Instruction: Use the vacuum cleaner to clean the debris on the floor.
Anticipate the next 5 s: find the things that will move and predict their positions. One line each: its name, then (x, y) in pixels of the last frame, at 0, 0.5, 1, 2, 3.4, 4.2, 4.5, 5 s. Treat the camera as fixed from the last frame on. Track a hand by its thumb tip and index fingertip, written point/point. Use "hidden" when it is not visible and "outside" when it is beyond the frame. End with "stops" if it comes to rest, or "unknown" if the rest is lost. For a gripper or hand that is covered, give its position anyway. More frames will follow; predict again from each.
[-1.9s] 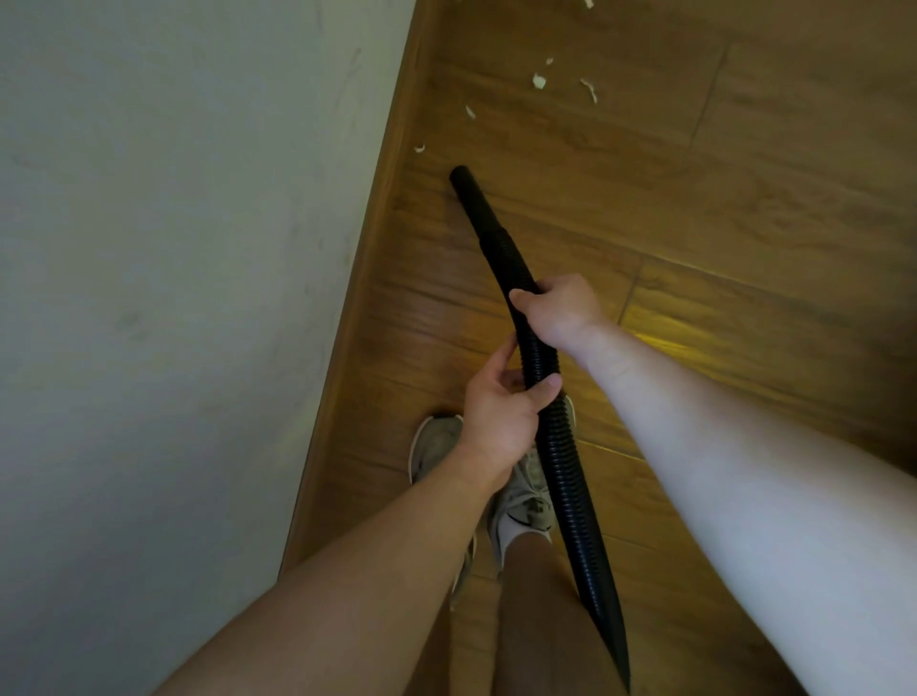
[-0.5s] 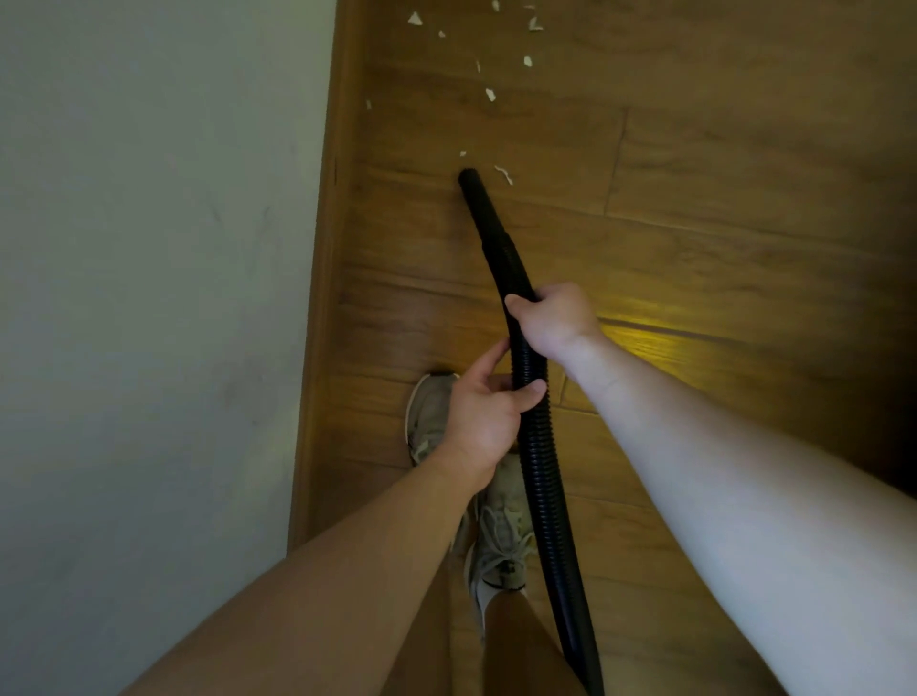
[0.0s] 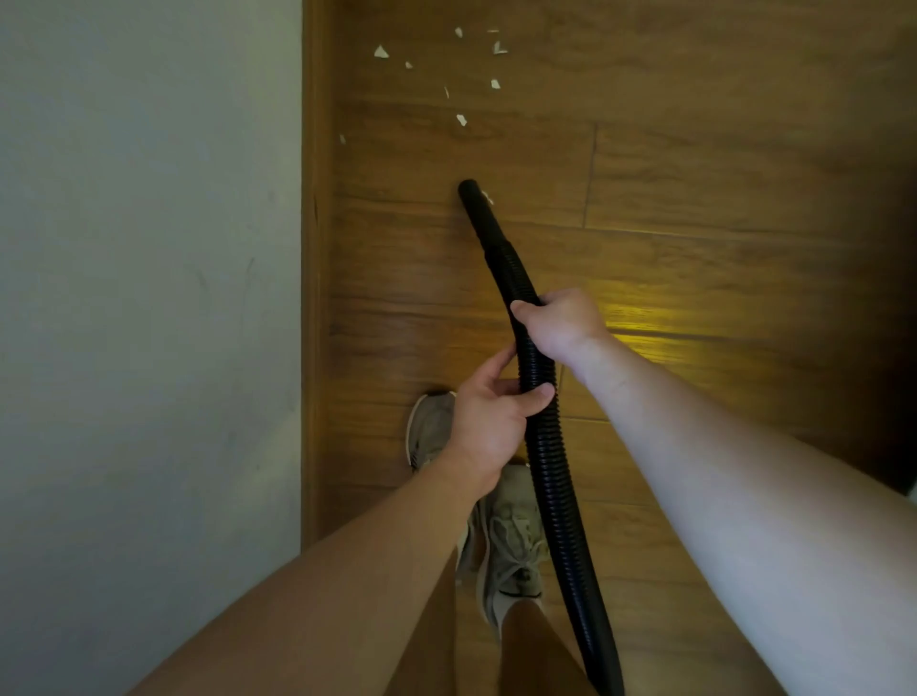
black ribbed vacuum hose with nozzle: (542, 413) (572, 415) (540, 380) (478, 302) (622, 322) (604, 255) (590, 224) (548, 219)
left hand: (553, 386)/(518, 339) (588, 388)/(546, 337) (550, 362)/(508, 318) (481, 274)/(448, 240) (635, 279)/(586, 253) (620, 219)/(575, 184) (604, 181)/(560, 153) (556, 186)/(515, 160)
right hand: (516, 297)/(519, 317) (544, 292)/(546, 305) (499, 272)/(500, 278) (430, 197)/(438, 212) (573, 212)/(572, 227) (572, 139)/(572, 165) (554, 108)/(553, 136) (493, 118)/(502, 141)

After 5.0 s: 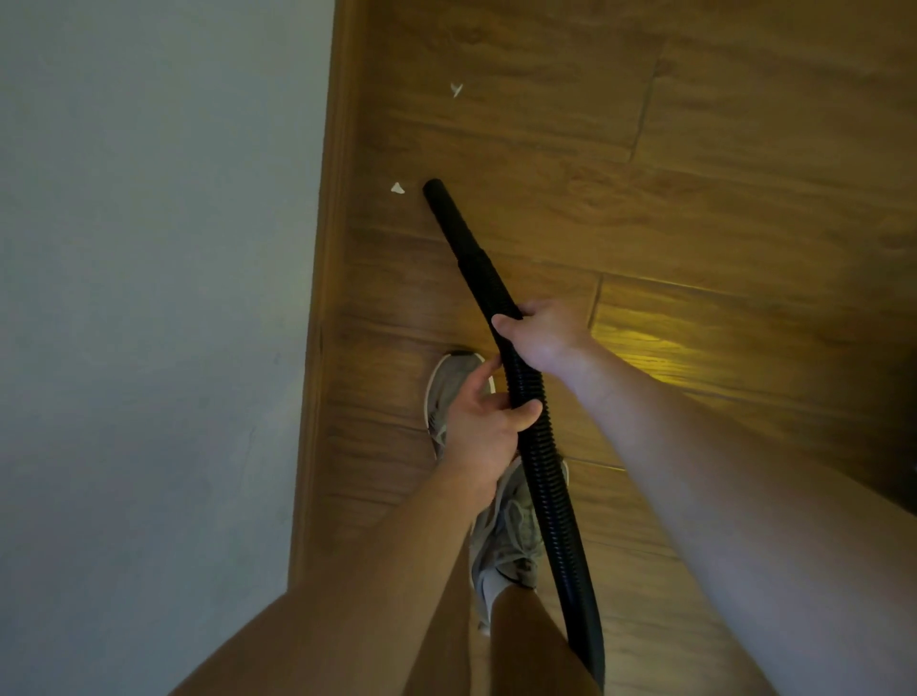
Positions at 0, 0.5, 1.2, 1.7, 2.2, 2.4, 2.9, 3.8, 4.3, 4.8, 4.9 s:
black ribbed vacuum hose with nozzle: (533, 423) (494, 411) (521, 340) (554, 339) (590, 417) (588, 473) (543, 552) (466, 619) (456, 678) outside outside
left hand: (541, 406)/(510, 356) (499, 387)/(473, 338) (532, 310)/(507, 261) (571, 312)/(548, 254) (607, 387)/(568, 329) (592, 441)/(551, 389) (534, 525)/(500, 487) (479, 641)/(446, 595) outside/(438, 656) outside outside
right hand: (493, 312)/(502, 323) (456, 295)/(460, 303) (503, 216)/(508, 233) (545, 202)/(544, 223) (568, 281)/(567, 286) (543, 343)/(547, 349) (473, 439)/(484, 439) (418, 570)/(435, 559) (408, 637)/(425, 617) (390, 691)/(407, 667) outside/(405, 682)

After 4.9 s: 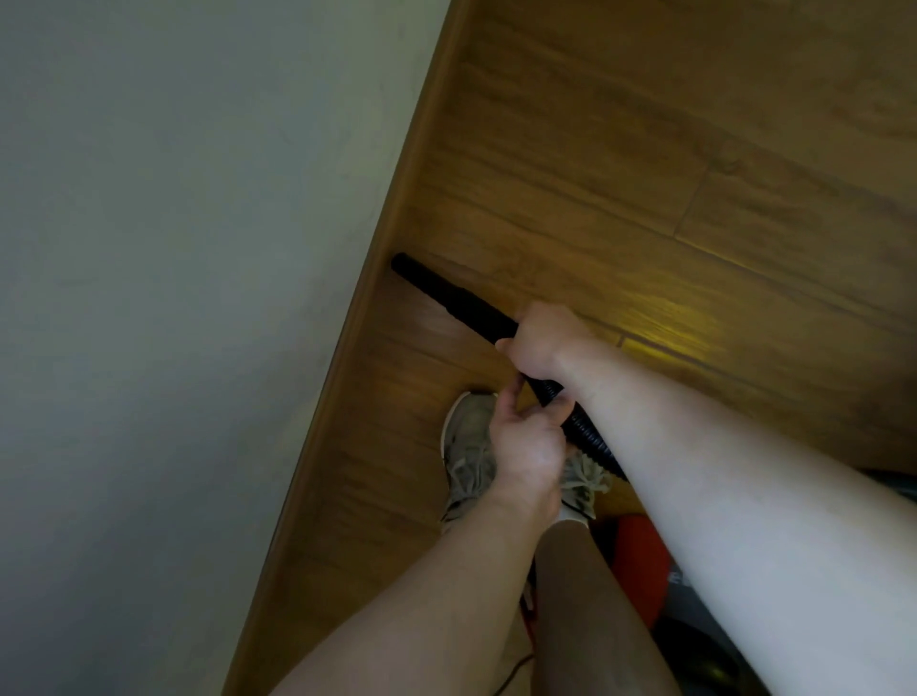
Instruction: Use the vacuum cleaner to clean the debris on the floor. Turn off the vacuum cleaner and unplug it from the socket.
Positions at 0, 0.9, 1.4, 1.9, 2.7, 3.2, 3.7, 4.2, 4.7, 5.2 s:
black ribbed vacuum hose with nozzle: (545, 390) (511, 505) (497, 571) (496, 620) outside outside outside outside outside outside
left hand: (573, 398)/(527, 367) (537, 507)/(493, 483) (528, 586)/(479, 541) (515, 640)/(470, 573) outside/(493, 641) outside/(497, 677) outside/(498, 683) outside/(511, 678) outside/(516, 668) outside/(523, 666)
right hand: (499, 334)/(515, 336) (466, 462)/(474, 459) (450, 524)/(460, 503) (441, 560)/(457, 514) (485, 637)/(506, 580) outside/(622, 689) outside outside outside outside

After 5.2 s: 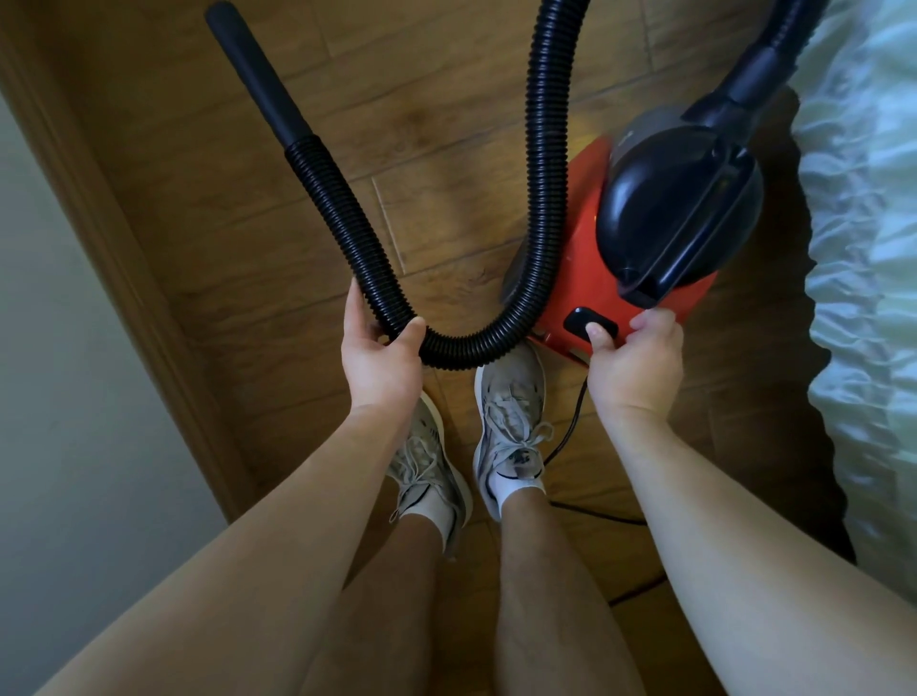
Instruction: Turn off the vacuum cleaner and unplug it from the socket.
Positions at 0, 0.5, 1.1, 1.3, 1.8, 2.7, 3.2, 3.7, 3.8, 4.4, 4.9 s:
black ribbed vacuum hose with nozzle: (542, 265) (550, 261) (532, 249) (508, 223) (452, 216) (411, 186) (400, 186) outside stops
left hand: (417, 327)/(363, 273) (416, 325)/(361, 271) (402, 321)/(344, 271) (383, 310)/(323, 275) (365, 303)/(340, 303) (355, 298)/(355, 307) (350, 300)/(331, 313) (341, 299)/(285, 319) (331, 301)/(278, 317) (222, 281)/(163, 270) unknown
right hand: (591, 323)/(632, 321) (590, 326)/(631, 319) (584, 333)/(628, 321) (582, 334)/(625, 321) (577, 335)/(623, 323) (579, 331)/(624, 322) (575, 331)/(622, 322) (561, 347)/(607, 334) (555, 353)/(601, 337) (556, 351)/(621, 303) (676, 277)/(835, 52)

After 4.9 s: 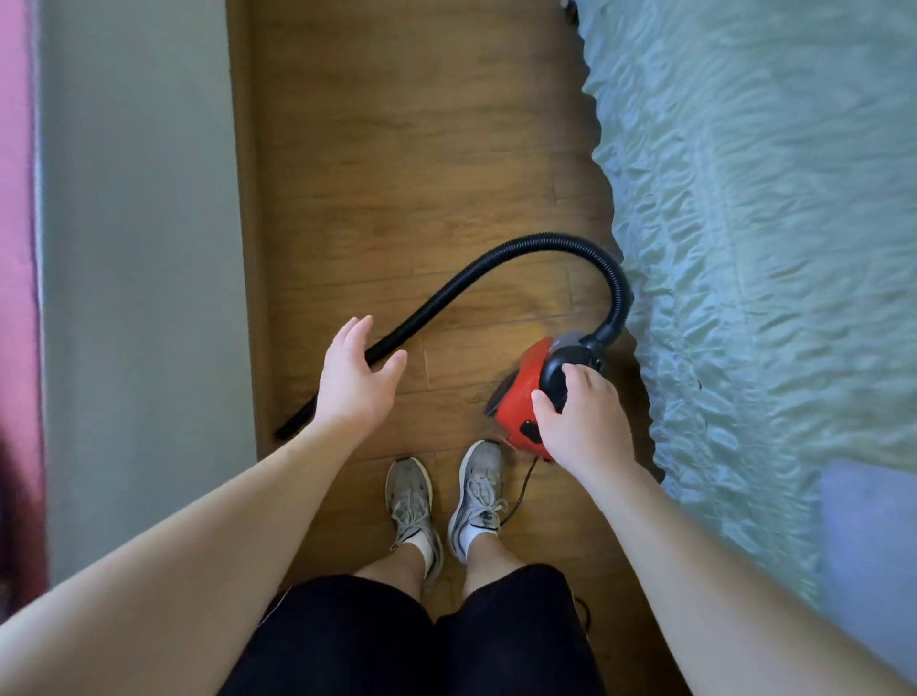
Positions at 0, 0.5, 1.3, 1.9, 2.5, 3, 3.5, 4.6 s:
left hand: (400, 345)/(366, 310) (344, 206)/(319, 154) unknown
right hand: (537, 386)/(564, 360) (668, 235)/(682, 224) unknown

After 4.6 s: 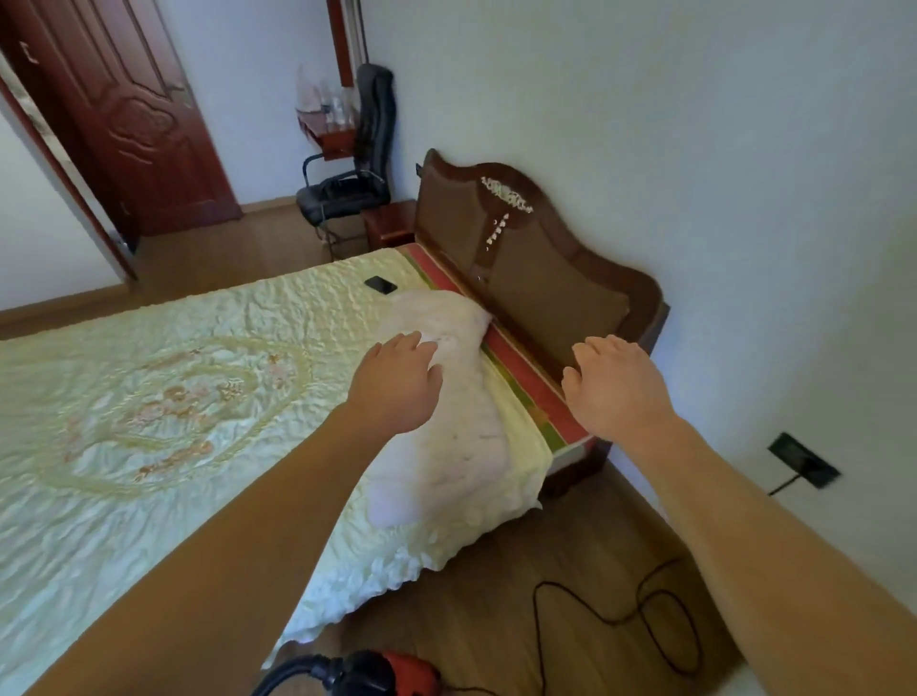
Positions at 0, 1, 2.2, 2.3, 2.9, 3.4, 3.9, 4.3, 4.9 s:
black power cord with plug: (616, 621) (616, 621) (616, 621) (616, 621) (616, 621) (775, 496) (772, 495) (771, 492) (748, 497)
left hand: (436, 362)/(431, 340) (741, 378)/(732, 364) (764, 460)/(753, 443) (764, 470)/(753, 452) (749, 515)/(747, 503) (747, 514)/(745, 520) (746, 511)/(747, 517) (742, 501)/(742, 510) (712, 516)/(713, 520)
right hand: (567, 364)/(575, 362) outside/(916, 458) (838, 478)/(847, 487) (825, 477)/(833, 488) (813, 474)/(796, 480) (810, 469)/(793, 470) (812, 472)/(799, 471) (811, 473)/(797, 472) (777, 478)/(766, 477)

